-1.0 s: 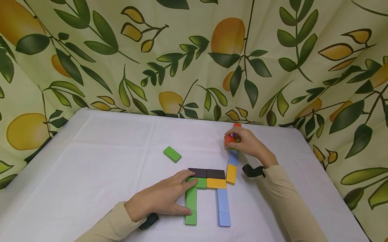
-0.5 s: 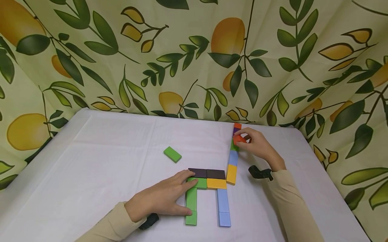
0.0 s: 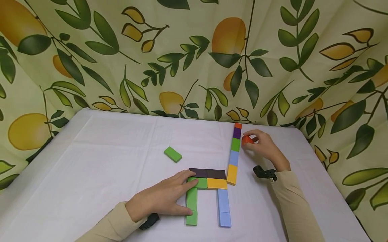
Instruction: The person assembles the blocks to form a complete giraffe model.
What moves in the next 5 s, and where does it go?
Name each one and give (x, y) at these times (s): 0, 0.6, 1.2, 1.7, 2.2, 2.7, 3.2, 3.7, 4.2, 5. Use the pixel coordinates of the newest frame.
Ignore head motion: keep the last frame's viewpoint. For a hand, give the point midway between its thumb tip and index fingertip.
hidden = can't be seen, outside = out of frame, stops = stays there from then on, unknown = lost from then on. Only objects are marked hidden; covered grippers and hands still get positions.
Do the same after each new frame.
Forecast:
red triangular block: (247, 141) (249, 143) (249, 140) (250, 138) (251, 135) (249, 132) (249, 130) stops
right hand: (247, 141) (251, 141) (255, 139) (254, 136) (254, 134) (253, 131) (251, 130) (251, 127) stops

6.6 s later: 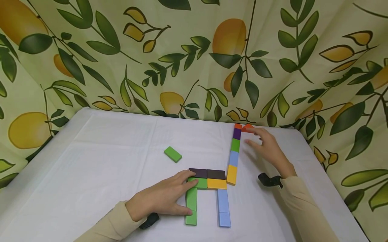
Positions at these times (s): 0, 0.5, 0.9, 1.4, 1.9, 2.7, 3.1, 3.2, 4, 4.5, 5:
green rectangular block: (173, 154) (173, 154) (173, 154) (173, 154) (173, 154) (173, 154) (173, 154) (174, 155) (173, 161) (171, 167) (173, 170)
right hand: (249, 136) (242, 143) (236, 153) (225, 171) (219, 182) (218, 187) stops

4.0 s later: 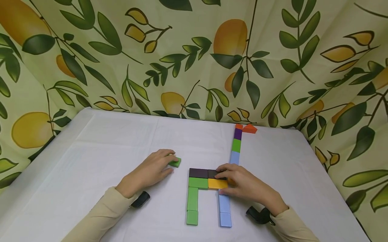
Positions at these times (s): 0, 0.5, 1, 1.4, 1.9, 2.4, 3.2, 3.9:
green rectangular block: (174, 161) (173, 166) (174, 170) (175, 171) (178, 176) stops
left hand: (176, 167) (176, 170) (178, 172) (178, 174) (181, 179) stops

